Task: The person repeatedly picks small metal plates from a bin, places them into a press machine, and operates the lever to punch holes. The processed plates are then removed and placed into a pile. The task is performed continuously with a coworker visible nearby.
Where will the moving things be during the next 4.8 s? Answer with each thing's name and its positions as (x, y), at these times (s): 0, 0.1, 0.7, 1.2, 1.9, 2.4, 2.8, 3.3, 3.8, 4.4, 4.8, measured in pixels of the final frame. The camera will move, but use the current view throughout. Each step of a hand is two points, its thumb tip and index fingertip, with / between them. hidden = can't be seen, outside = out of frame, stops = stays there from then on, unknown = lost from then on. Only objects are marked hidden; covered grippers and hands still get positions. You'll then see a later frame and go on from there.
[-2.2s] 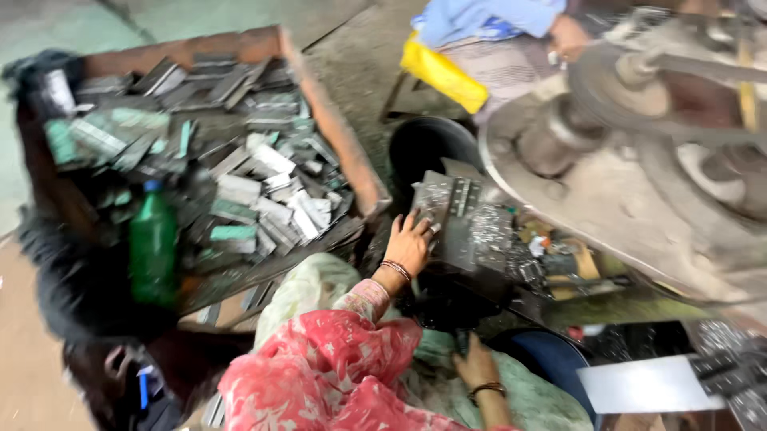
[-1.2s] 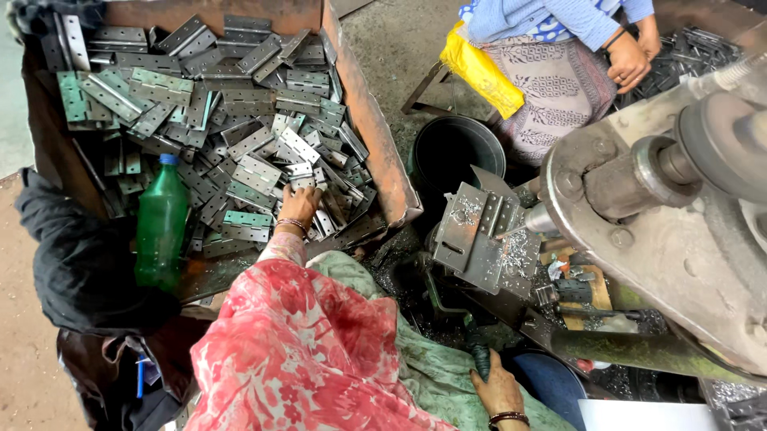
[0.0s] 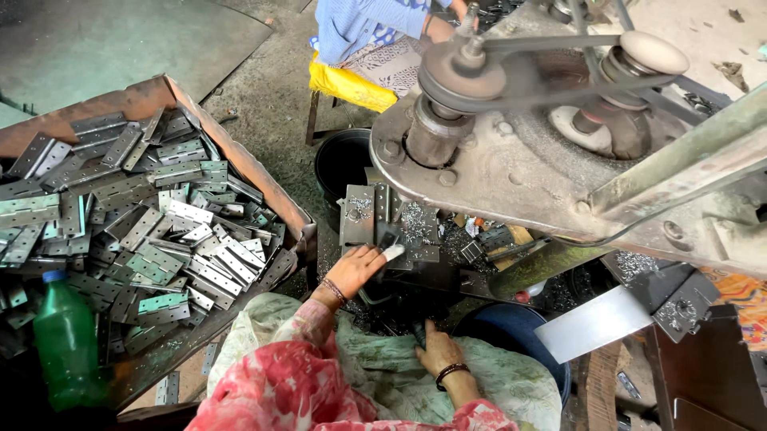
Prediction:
metal hinge plate: (381, 256) (380, 266) (389, 242) (389, 224) (388, 216) (387, 210) (388, 206) (391, 200) (389, 217) (396, 266) (425, 251)
left hand: (371, 268)/(387, 253) (363, 269)/(382, 251) (388, 266)/(381, 247) (389, 257)/(383, 250) (387, 248)/(385, 239) (381, 236)/(383, 222) (383, 232)/(382, 222) (384, 217)/(385, 205) (384, 238)/(383, 228) (384, 275)/(388, 258) (393, 249)/(399, 232)
right hand: (417, 349)/(428, 322) (417, 349)/(428, 320) (417, 347)/(429, 318) (418, 351)/(429, 323) (419, 353)/(432, 328) (420, 348)/(433, 331) (412, 354)/(426, 328) (414, 352)/(424, 332) (419, 348)/(431, 329) (418, 333)/(433, 307) (432, 264)/(438, 249)

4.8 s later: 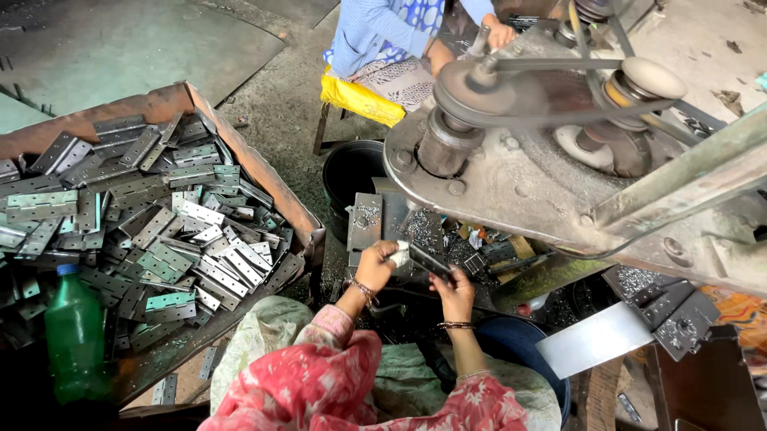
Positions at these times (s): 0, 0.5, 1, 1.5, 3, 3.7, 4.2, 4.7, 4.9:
press lever with dark grip: (429, 352) (429, 352) (416, 348) (416, 347) (425, 342) (428, 335) (424, 319) stops
metal hinge plate: (428, 263) (397, 260) (396, 242) (397, 229) (398, 218) (400, 204) stops
left hand: (397, 259)/(403, 243) (394, 282)/(388, 267) (393, 266)/(389, 257) (391, 252)/(390, 243) (391, 252)/(390, 242) (347, 259)/(346, 237) (266, 268)/(264, 249) (272, 253)/(271, 227) (263, 249)/(243, 242)
right hand: (434, 276)/(440, 262) (405, 307)/(408, 281) (410, 368)/(427, 340) (414, 364)/(426, 341) (423, 359)/(435, 335) (433, 360)/(444, 331) (434, 348)/(444, 319) stops

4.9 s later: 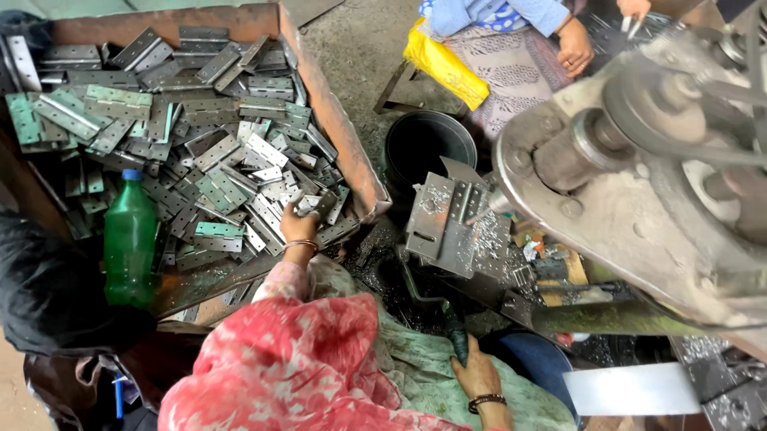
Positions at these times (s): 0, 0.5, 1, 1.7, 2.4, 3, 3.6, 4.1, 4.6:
press lever with dark grip: (454, 328) (456, 350) (458, 353) (456, 349) (452, 354) (454, 351) (460, 349) (461, 353) (469, 370)
metal hinge plate: (319, 207) (456, 260) (451, 250) (460, 232) (463, 218) (463, 206) (464, 216) (460, 277) (490, 273)
left hand: (314, 212)/(297, 199) (454, 302)/(457, 278) (446, 271)/(441, 256) (444, 258)/(445, 245) (451, 241)/(448, 232) (457, 226)/(456, 216) (454, 240)/(456, 226) (439, 300)/(447, 284) (465, 265)/(466, 255)
right hand: (453, 359)/(469, 334) (446, 365)/(465, 339) (448, 369)/(468, 342) (445, 366)/(463, 345) (446, 367)/(460, 350) (445, 362)/(462, 349) (450, 363)/(466, 348) (449, 363)/(467, 346) (497, 289)/(506, 277)

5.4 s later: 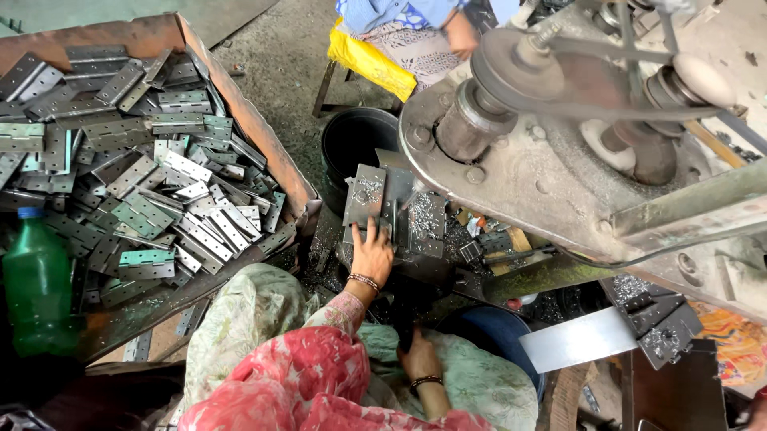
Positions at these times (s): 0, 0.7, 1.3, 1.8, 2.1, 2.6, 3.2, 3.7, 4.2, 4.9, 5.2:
press lever with dark grip: (405, 333) (402, 337) (407, 333) (411, 326) (400, 334) (402, 334) (414, 314) stops
metal hinge plate: (394, 235) (397, 231) (398, 208) (397, 199) (397, 198) (399, 192) (400, 185) stops
left hand: (389, 252)/(386, 244) (392, 255)/(387, 250) (390, 239)/(386, 236) (386, 229)/(385, 225) (390, 236)/(385, 230) (388, 231)/(387, 222) (295, 234)/(290, 209) (223, 251)/(215, 236) (211, 238)/(204, 219) (235, 235)/(238, 208) (237, 242)/(237, 207)
right hand: (399, 346)/(416, 320) (396, 350)/(411, 323) (402, 346)/(416, 328) (406, 345)/(419, 326) (394, 346)/(410, 324) (396, 346)/(413, 325) (415, 341)/(427, 319) (418, 335)/(431, 311) (413, 336)/(426, 315) stops

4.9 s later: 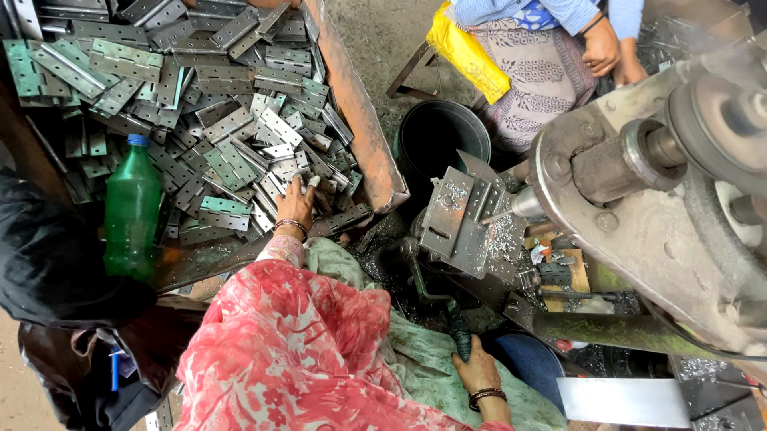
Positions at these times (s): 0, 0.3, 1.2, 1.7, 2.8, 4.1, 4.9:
press lever with dark grip: (459, 330) (459, 332) (457, 329) (453, 339) (452, 344) (451, 341) (444, 343)
metal hinge plate: hidden hidden (301, 185) (395, 212) (463, 240) (468, 232) (472, 213)
left hand: (304, 209)/(313, 183) (304, 216)/(313, 182) (302, 186)/(295, 164) (390, 217)/(393, 198) (457, 261)/(450, 247) (454, 255)/(451, 246) (462, 235)/(457, 228)
right hand: (453, 355)/(471, 336) (453, 355)/(470, 336) (451, 354)/(469, 334) (444, 356)/(463, 341) (442, 358)/(462, 340) stops

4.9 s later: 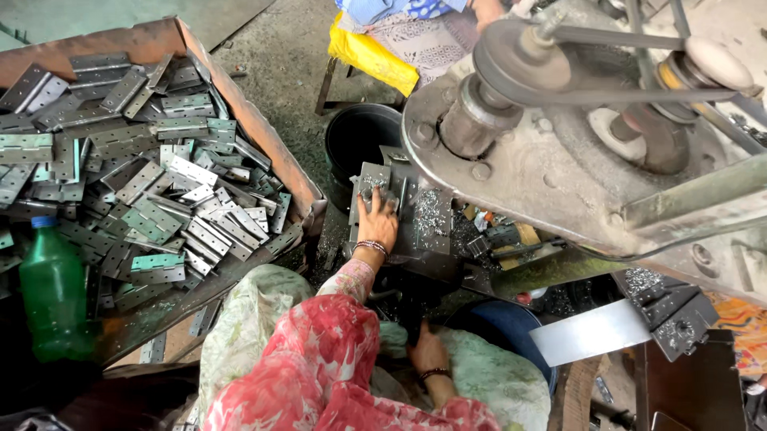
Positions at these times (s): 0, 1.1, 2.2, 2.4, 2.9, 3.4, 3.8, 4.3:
press lever with dark grip: (412, 328) (419, 321) (417, 322) (422, 316) (431, 337) (416, 305) (410, 324) (415, 324)
metal hinge plate: (399, 198) (402, 188) (399, 250) (402, 249) (423, 229) (403, 225) (400, 221) (403, 205)
left hand: (395, 220)/(391, 215) (397, 207)/(395, 201) (387, 277)/(387, 261) (387, 267)/(393, 248) (383, 229)/(383, 214) (398, 256)/(396, 246) (396, 247)/(393, 238) (395, 231)/(393, 224)
right hand: (409, 343)/(425, 320) (415, 339)/(428, 320) (412, 338)/(428, 320) (415, 320)/(432, 303) (437, 250)/(444, 243) (412, 313)/(423, 287) (403, 337)/(420, 312) (411, 345)/(427, 318)

